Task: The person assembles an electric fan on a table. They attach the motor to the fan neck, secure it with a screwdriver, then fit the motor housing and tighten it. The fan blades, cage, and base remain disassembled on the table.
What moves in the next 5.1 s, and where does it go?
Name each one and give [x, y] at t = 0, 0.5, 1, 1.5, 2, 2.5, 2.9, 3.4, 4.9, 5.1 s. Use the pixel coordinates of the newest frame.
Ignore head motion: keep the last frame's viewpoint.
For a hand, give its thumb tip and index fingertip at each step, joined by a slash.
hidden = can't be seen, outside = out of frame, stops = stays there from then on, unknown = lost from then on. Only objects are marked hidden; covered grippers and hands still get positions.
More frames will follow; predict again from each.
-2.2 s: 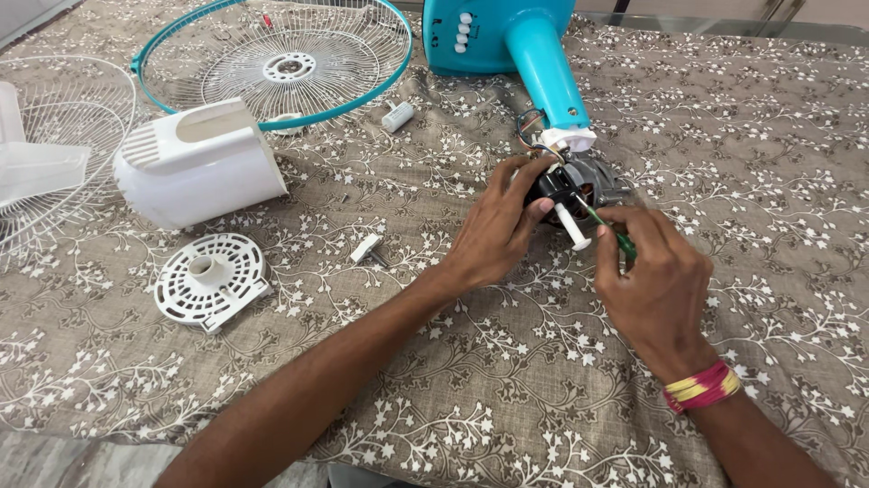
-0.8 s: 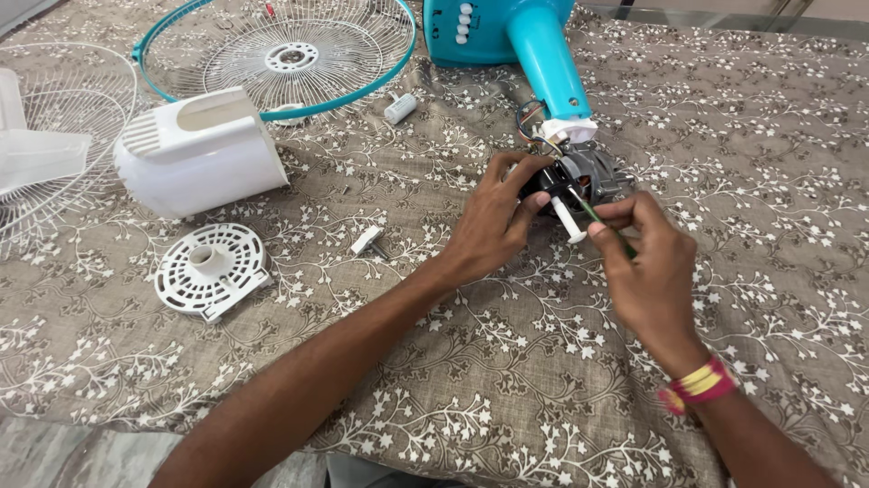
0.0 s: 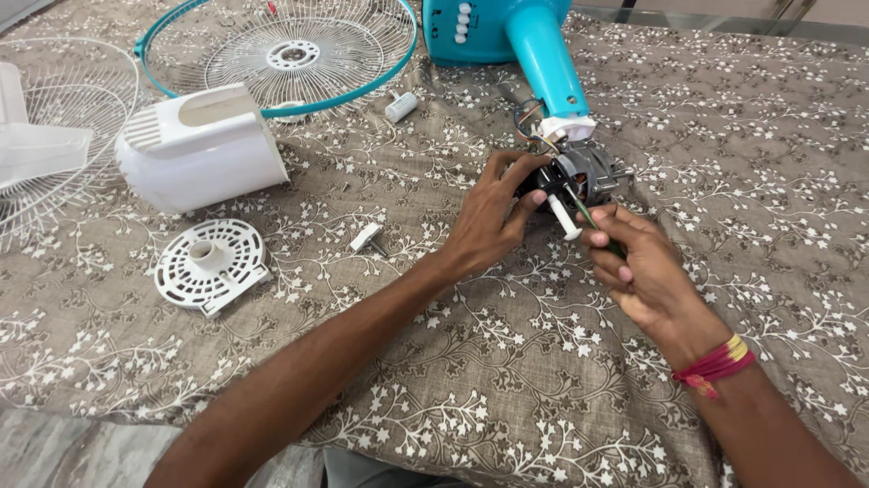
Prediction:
green-handled screwdriver: [592, 221] [601, 218] [579, 207] [585, 224] [578, 212] [581, 220] [585, 218] [580, 218] stops
left hand: [541, 194]/[546, 163] [538, 193]/[546, 163] [540, 192]/[544, 162] [536, 194]/[542, 165] [535, 197]/[539, 167] [535, 198]/[538, 164] [534, 197]/[538, 161] [535, 201]/[539, 162] [532, 211]/[543, 159] [535, 211]/[543, 160]
right hand: [602, 213]/[588, 221] [595, 222]/[590, 213] [584, 220]/[590, 214] [590, 213]/[570, 217] [585, 216]/[587, 210] [582, 225]/[582, 209] [585, 222]/[587, 206] [582, 224]/[583, 209] [578, 224]/[582, 220] [578, 222]/[582, 224]

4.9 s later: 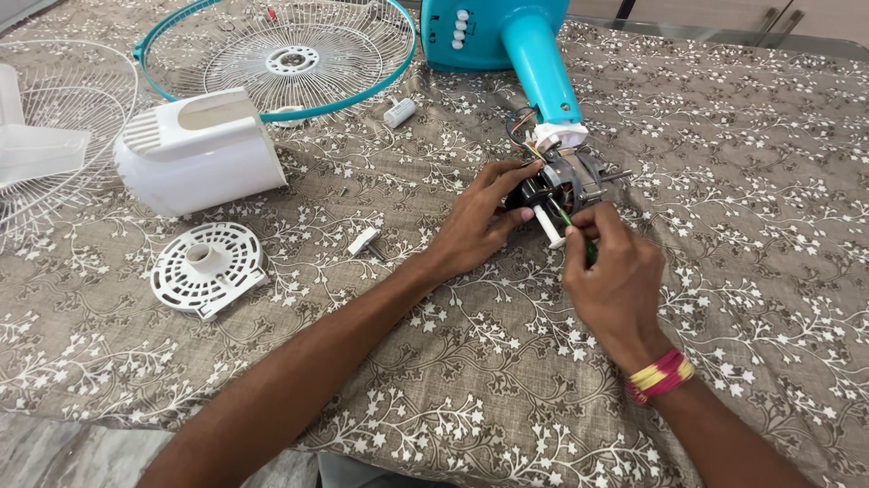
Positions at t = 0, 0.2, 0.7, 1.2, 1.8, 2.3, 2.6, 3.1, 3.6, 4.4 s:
left hand: [529, 216]/[540, 164] [531, 216]/[540, 166] [532, 213]/[540, 163] [531, 213]/[531, 157] [523, 222]/[527, 173] stops

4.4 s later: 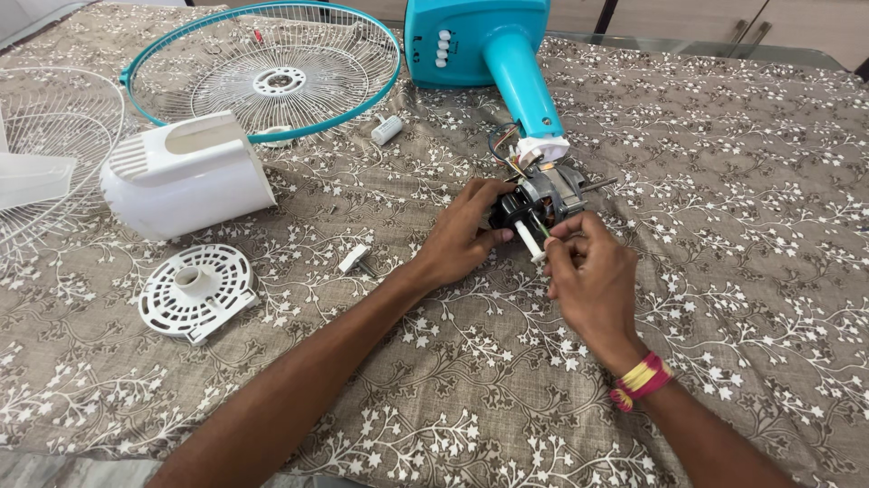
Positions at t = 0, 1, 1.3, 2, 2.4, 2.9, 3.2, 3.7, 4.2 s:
green-handled screwdriver: [549, 236] [549, 235] [547, 234] [553, 249] [564, 238] [542, 256] stops
left hand: [510, 235]/[514, 189] [506, 245]/[510, 191] [505, 246]/[510, 189] [506, 246]/[512, 190] [474, 241]/[489, 162] [497, 240]/[500, 181] [496, 236]/[497, 177] [358, 177]/[363, 181] [345, 207]/[331, 207]
right hand: [555, 238]/[554, 238] [555, 238]/[555, 234] [551, 237]/[548, 230] [550, 238]/[548, 237] [561, 245]/[567, 241] [530, 261]/[538, 243] [523, 261]/[534, 242] [526, 254]/[533, 237] [528, 255]/[534, 240]

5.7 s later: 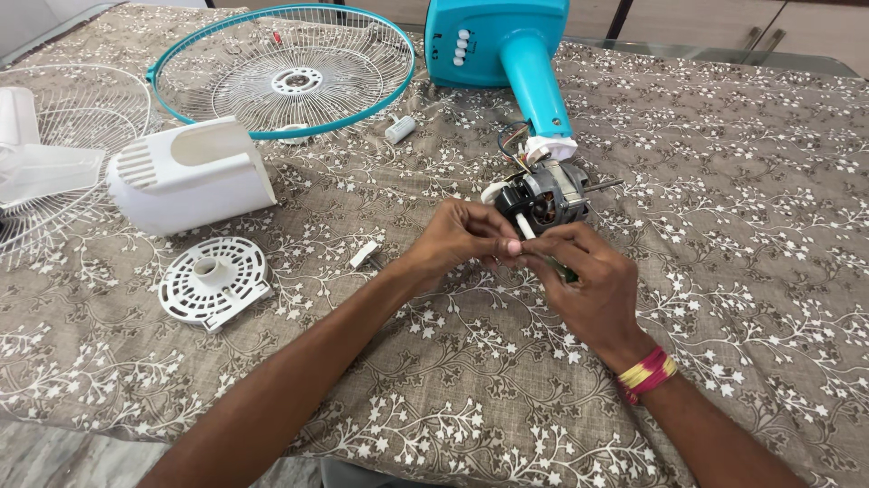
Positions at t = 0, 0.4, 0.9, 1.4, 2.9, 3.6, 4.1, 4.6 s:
green-handled screwdriver: [546, 260] [532, 269] [514, 257] [510, 256] [551, 241] [528, 274] stops
left hand: [512, 249]/[511, 240] [480, 211]/[483, 201] [482, 239]/[495, 200] [481, 243]/[496, 204] [482, 240]/[500, 200] [480, 241]/[498, 201] [503, 242]/[497, 203] [502, 237]/[497, 202]
right hand: [526, 262]/[526, 245] [529, 267]/[525, 259] [523, 254]/[515, 241] [514, 244]/[515, 232] [533, 268]/[564, 227] [539, 288]/[555, 298] [542, 286]/[548, 286] [539, 286]/[546, 286]

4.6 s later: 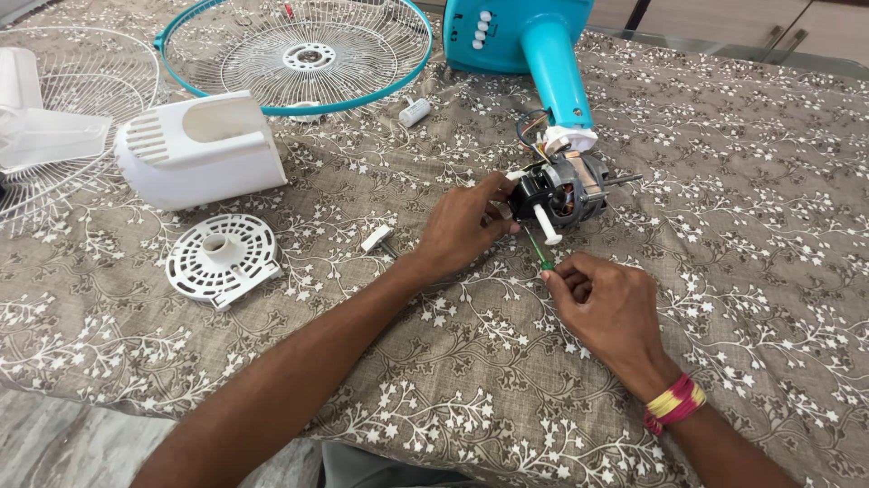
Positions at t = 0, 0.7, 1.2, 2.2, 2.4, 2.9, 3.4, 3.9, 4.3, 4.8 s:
green-handled screwdriver: [543, 259] [539, 261] [539, 261] [540, 257] [544, 259] [540, 253] [544, 254] [545, 255] [553, 239] [578, 222]
fan motor on teal stand: [561, 191] [560, 191] [560, 191] [560, 193] [562, 193] [561, 195] [563, 198] [565, 196] [572, 190] [580, 178]
left hand: [514, 226]/[511, 190] [509, 218]/[507, 192] [504, 218]/[507, 192] [504, 220]/[507, 196] [509, 222]/[508, 198] [511, 225]/[510, 203] [511, 225]/[508, 204] [511, 224]/[520, 196] [527, 220]/[535, 172] [547, 196]/[554, 144]
right hand: [550, 277]/[557, 277] [551, 279]/[553, 279] [543, 280]/[552, 278] [546, 264]/[556, 281] [538, 261]/[554, 280] [548, 254]/[551, 277] [545, 260]/[557, 268] [545, 259]/[550, 254] [561, 247]/[557, 241] [587, 226]/[578, 218]

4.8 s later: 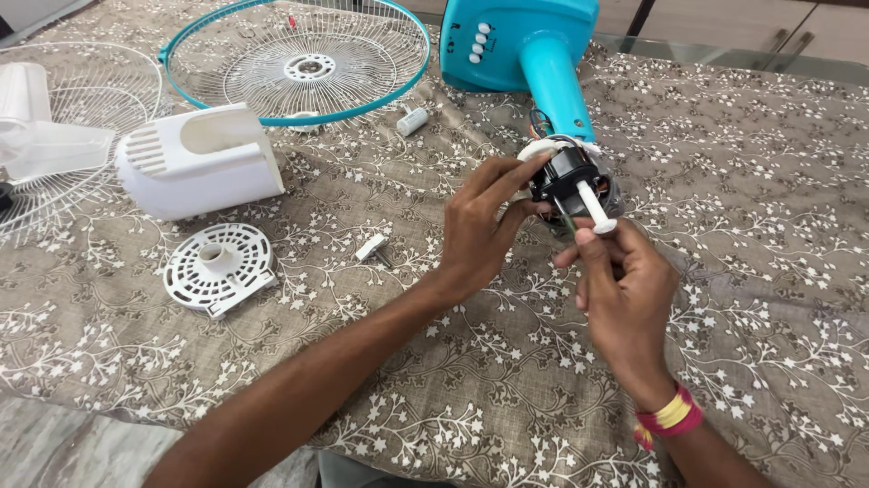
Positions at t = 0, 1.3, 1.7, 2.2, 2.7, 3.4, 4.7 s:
green-handled screwdriver: [572, 228] [605, 175] [619, 183] [611, 176] [591, 186] [610, 191] [601, 195]
fan motor on teal stand: [573, 184] [598, 147] [599, 150] stops
left hand: [541, 202]/[547, 151] [576, 153]/[589, 106] [580, 154]/[588, 107] [580, 154]/[588, 110] [572, 154]/[583, 113] [578, 164]/[585, 119] [569, 170]/[580, 131]
right hand: [580, 232]/[572, 224] [613, 201]/[616, 175] [621, 198]/[627, 172] [614, 200]/[621, 174] [598, 189]/[567, 222] [611, 199]/[618, 199] [602, 209]/[596, 204]

